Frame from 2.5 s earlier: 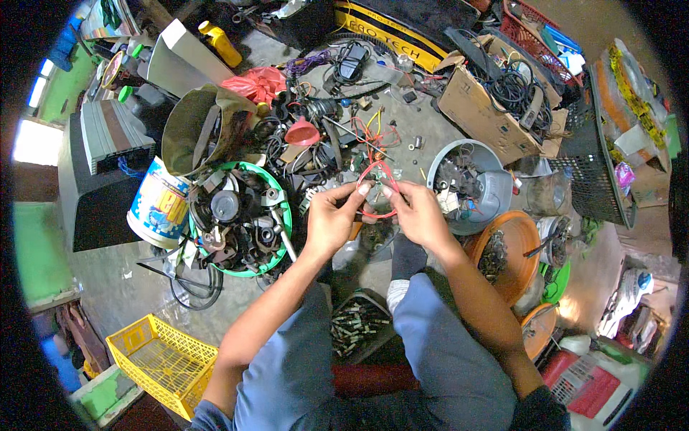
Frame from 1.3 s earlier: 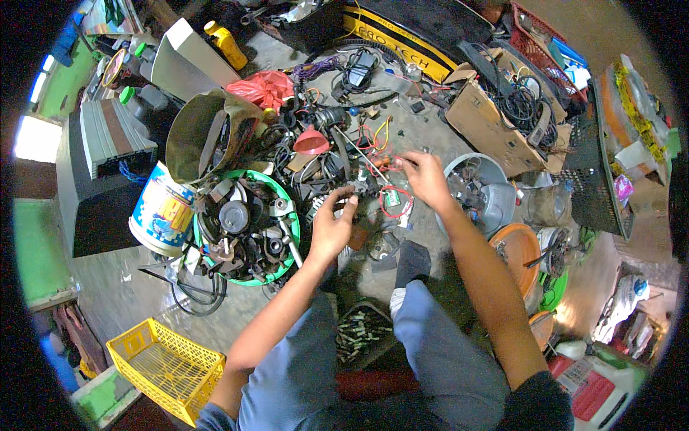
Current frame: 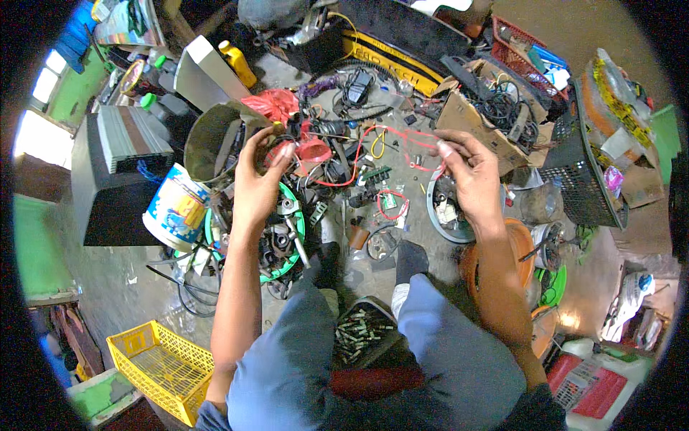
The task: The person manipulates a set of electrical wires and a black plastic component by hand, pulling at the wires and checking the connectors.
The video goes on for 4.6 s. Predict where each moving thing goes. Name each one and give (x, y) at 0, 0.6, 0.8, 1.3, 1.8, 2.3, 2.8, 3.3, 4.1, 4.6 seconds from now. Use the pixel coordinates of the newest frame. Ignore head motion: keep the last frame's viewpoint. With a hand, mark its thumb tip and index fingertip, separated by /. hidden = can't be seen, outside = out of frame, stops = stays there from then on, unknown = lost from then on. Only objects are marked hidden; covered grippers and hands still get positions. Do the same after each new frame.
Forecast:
long red wire with connectors: (366, 131) (528, 180) (503, 292) (501, 325) (509, 278) (506, 177) (452, 180) (447, 135) (413, 99) (448, 217)
left hand: (291, 148)/(276, 132) (548, 261)/(503, 178) (518, 362)/(520, 253) (523, 378)/(538, 310) (548, 349)/(510, 288) (428, 267)/(386, 222) (382, 274)/(352, 230) (355, 231)/(376, 228) (347, 176)/(350, 162) (470, 271)/(452, 205)
right hand: (443, 149)/(440, 137) (616, 272)/(608, 230) (633, 319)/(621, 290) (564, 344)/(564, 309) (567, 334)/(566, 301) (619, 236)/(626, 201) (554, 239)/(538, 203) (539, 199)/(527, 175) (592, 187)/(573, 172) (524, 234)/(502, 204)

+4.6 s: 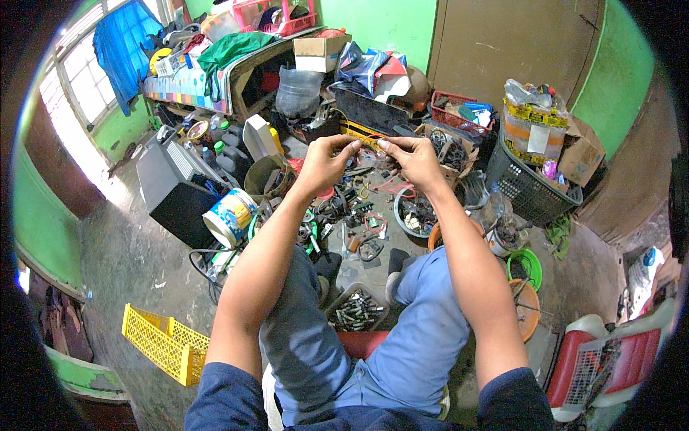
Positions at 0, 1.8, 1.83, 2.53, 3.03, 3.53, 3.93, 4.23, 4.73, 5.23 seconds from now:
long red wire with connectors: (368, 156) (335, 159) (336, 163) (333, 159) (327, 169) (363, 180) (377, 168) (356, 141) (346, 141) (366, 158)
left hand: (361, 144)/(360, 141) (276, 117)/(275, 114) (267, 120)/(266, 118) (312, 119)/(316, 109) (252, 128)/(251, 122) (368, 159)/(363, 170) (376, 156)/(371, 168) (315, 124)/(319, 134) (287, 128)/(280, 125) (356, 144)/(349, 149)
right hand: (382, 143)/(380, 144) (383, 187)/(386, 187) (386, 177)/(389, 181) (359, 159)/(368, 130) (380, 175)/(378, 177) (370, 157)/(368, 157) (380, 154)/(379, 151) (389, 159)/(389, 162) (397, 157)/(397, 151) (379, 159)/(382, 148)

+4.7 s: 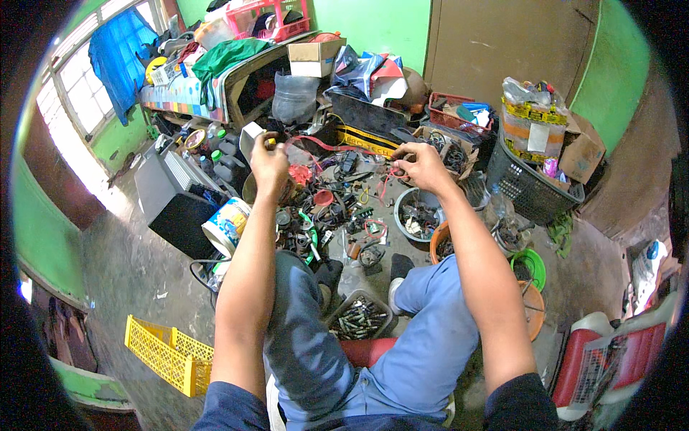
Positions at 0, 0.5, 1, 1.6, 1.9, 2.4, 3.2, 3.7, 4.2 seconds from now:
long red wire with connectors: (342, 149) (363, 165) (339, 155) (354, 136) (366, 138) (366, 137) (413, 171) (390, 168) (376, 161)
left hand: (282, 137)/(275, 134) (352, 152)/(345, 157) (294, 130)/(301, 146) (288, 134)/(280, 140) (282, 136)/(265, 147) (274, 140)/(255, 148) (310, 147)/(297, 142) (383, 168)/(381, 164) (349, 146)/(349, 148)
right hand: (395, 164)/(395, 157) (376, 166)/(379, 155) (383, 178)/(387, 181) (430, 134)/(431, 140) (459, 134)/(463, 127) (456, 138)/(456, 136) (433, 148)/(431, 152) (401, 144)/(399, 150) (403, 159)/(403, 161)

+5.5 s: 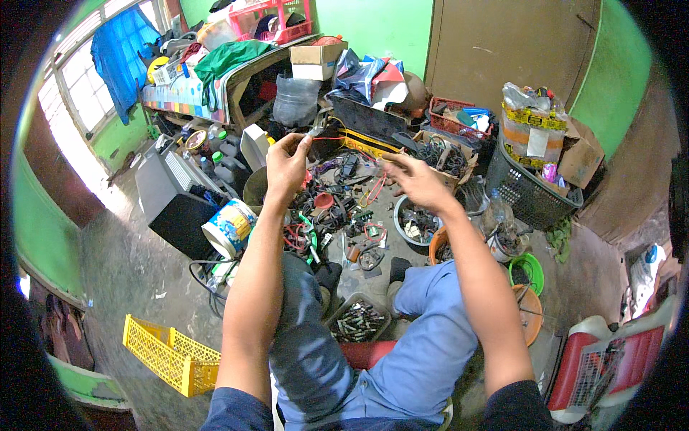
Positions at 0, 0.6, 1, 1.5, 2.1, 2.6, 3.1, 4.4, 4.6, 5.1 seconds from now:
long red wire with connectors: (357, 150) (372, 173) (380, 168) (379, 175) (379, 152) (387, 163) (386, 169) (385, 147) (379, 147) (373, 141)
left hand: (310, 138)/(309, 142) (373, 168)/(369, 151) (369, 168)/(372, 151) (380, 172)/(378, 177) (356, 145)/(356, 150) (381, 162)/(373, 148) (389, 176)/(378, 170) (361, 155)/(363, 151) (360, 147)/(366, 147) (360, 138)/(368, 140)
right hand: (382, 168)/(381, 164) (379, 171)/(378, 160) (381, 176)/(382, 159) (383, 170)/(387, 164) (406, 151)/(406, 152) (399, 150)/(401, 151) (393, 151)/(397, 153) (417, 133)/(417, 139) (403, 143)/(402, 150) (384, 154)/(386, 166)

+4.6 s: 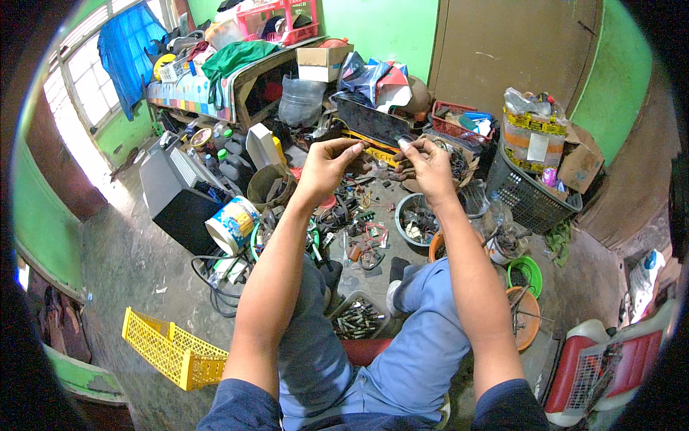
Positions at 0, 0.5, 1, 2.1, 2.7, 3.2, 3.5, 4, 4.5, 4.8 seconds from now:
long red wire with connectors: (380, 147) (375, 141) (375, 162) (386, 146) (382, 159) (380, 161) (377, 164) (376, 136) (379, 141) (383, 144)
left hand: (363, 146)/(368, 146) (362, 137)/(371, 140) (375, 152)/(375, 159) (377, 160)/(374, 149) (365, 161)/(366, 156) (367, 161)/(367, 155) (368, 166)/(366, 161) (362, 148)/(360, 142) (374, 150)/(372, 147) (379, 156)/(378, 153)
right hand: (403, 143)/(403, 150) (385, 154)/(387, 166) (383, 157)/(383, 158) (408, 142)/(404, 146) (398, 164)/(396, 156) (399, 160)/(397, 155) (390, 171)/(391, 162) (393, 157)/(394, 159) (386, 159)/(386, 161) (387, 159)/(386, 162)

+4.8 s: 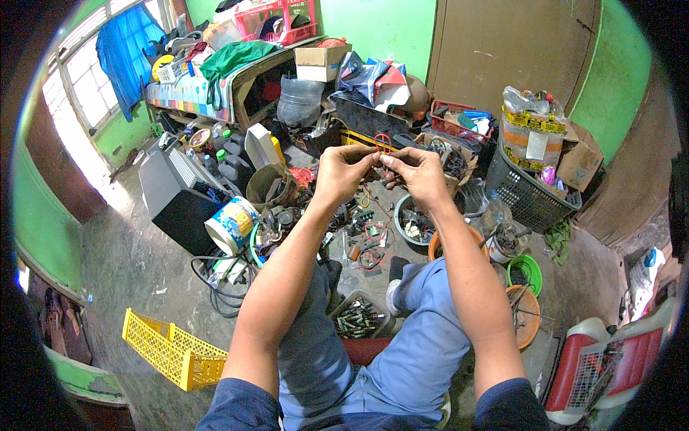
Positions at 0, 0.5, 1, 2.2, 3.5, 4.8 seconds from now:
long red wire with connectors: (382, 143) (385, 148) (390, 149) (391, 154) (386, 157) (371, 165)
left hand: (378, 156)/(377, 153) (377, 160)/(378, 155) (386, 167)/(385, 156) (388, 167)/(386, 167) (377, 159)/(374, 157) (365, 156)/(362, 154)
right hand: (385, 158)/(385, 161) (384, 157)/(384, 155) (389, 156)/(390, 156) (393, 156)/(389, 152) (397, 146)/(391, 149) (379, 177)/(378, 171)

